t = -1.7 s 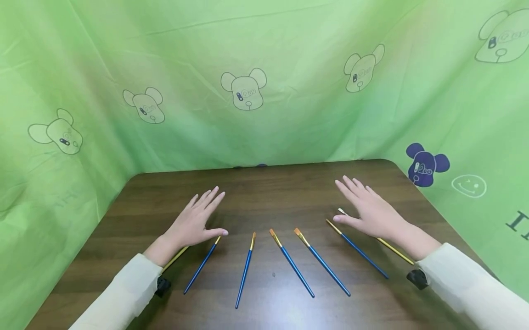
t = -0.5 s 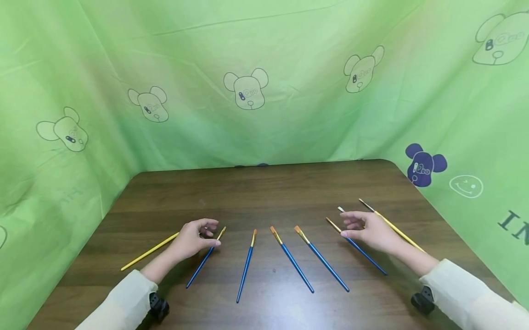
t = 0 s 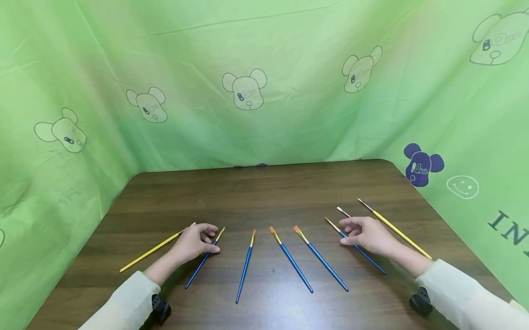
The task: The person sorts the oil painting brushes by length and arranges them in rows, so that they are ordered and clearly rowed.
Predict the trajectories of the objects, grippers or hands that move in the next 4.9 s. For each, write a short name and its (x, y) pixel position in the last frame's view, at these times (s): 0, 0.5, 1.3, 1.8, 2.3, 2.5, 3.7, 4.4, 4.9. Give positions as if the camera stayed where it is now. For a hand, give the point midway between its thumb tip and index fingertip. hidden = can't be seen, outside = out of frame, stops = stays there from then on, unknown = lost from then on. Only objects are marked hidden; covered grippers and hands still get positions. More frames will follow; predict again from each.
blue-handled paintbrush: (205, 258) (205, 258) (204, 257) (205, 253) (211, 244) (218, 238) (236, 206) (248, 192) (257, 191)
blue-handled paintbrush: (355, 247) (355, 245) (356, 245) (355, 243) (347, 233) (340, 226) (313, 202) (297, 190) (289, 189)
left hand: (233, 240) (233, 242) (232, 242) (232, 239) (236, 228) (239, 222) (252, 197) (264, 186) (273, 184)
right hand: (353, 233) (353, 236) (355, 237) (355, 235) (348, 225) (343, 218) (320, 192) (307, 182) (301, 181)

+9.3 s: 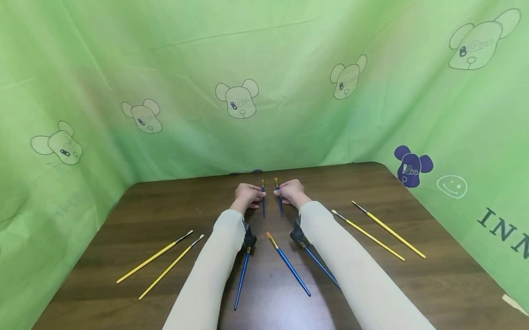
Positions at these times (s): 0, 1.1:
left hand: (278, 191) (268, 204)
right hand: (290, 190) (299, 201)

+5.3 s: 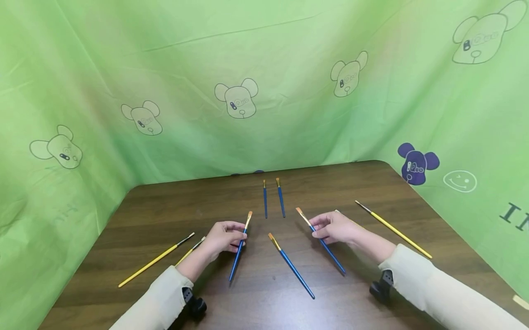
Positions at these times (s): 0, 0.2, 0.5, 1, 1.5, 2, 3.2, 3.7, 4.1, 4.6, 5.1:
blue-handled paintbrush: (241, 247) (240, 242) (241, 238) (243, 227) (245, 215) (243, 211) (248, 202) stops
wide blue-handled paintbrush: (321, 241) (316, 235) (310, 227) (305, 214) (300, 205) (299, 202) (296, 197) stops
left hand: (260, 232) (259, 228) (259, 224) (258, 217) (261, 206) (259, 203) (263, 196) stops
right hand: (324, 231) (321, 223) (317, 215) (314, 204) (312, 196) (311, 194) (308, 191) stops

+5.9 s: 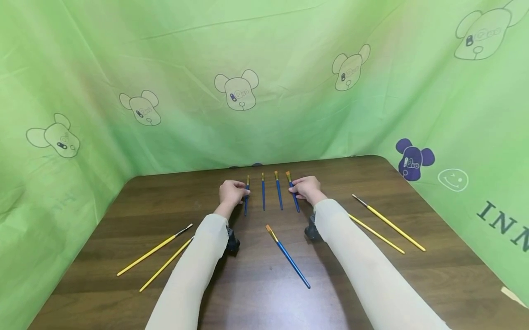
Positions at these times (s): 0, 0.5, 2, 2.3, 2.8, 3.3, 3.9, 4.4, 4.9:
blue-handled paintbrush: (288, 256) (288, 256) (289, 257) (277, 258) (267, 257) (266, 255) (265, 254) (264, 244) (250, 225)
left hand: (262, 188) (274, 203) (290, 240) (289, 240) (291, 242) (289, 245) (287, 244) (285, 233) (269, 215)

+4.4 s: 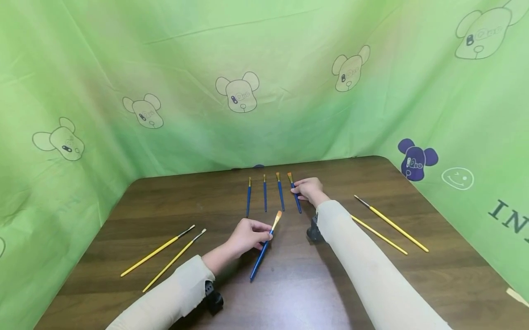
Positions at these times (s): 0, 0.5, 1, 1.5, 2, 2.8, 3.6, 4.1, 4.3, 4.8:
blue-handled paintbrush: (266, 246) (252, 227) (238, 210) (236, 198) stops
left hand: (286, 234) (271, 216) (254, 199) (251, 190) (251, 189) (252, 191) (253, 192) (252, 193) (251, 194) (245, 200)

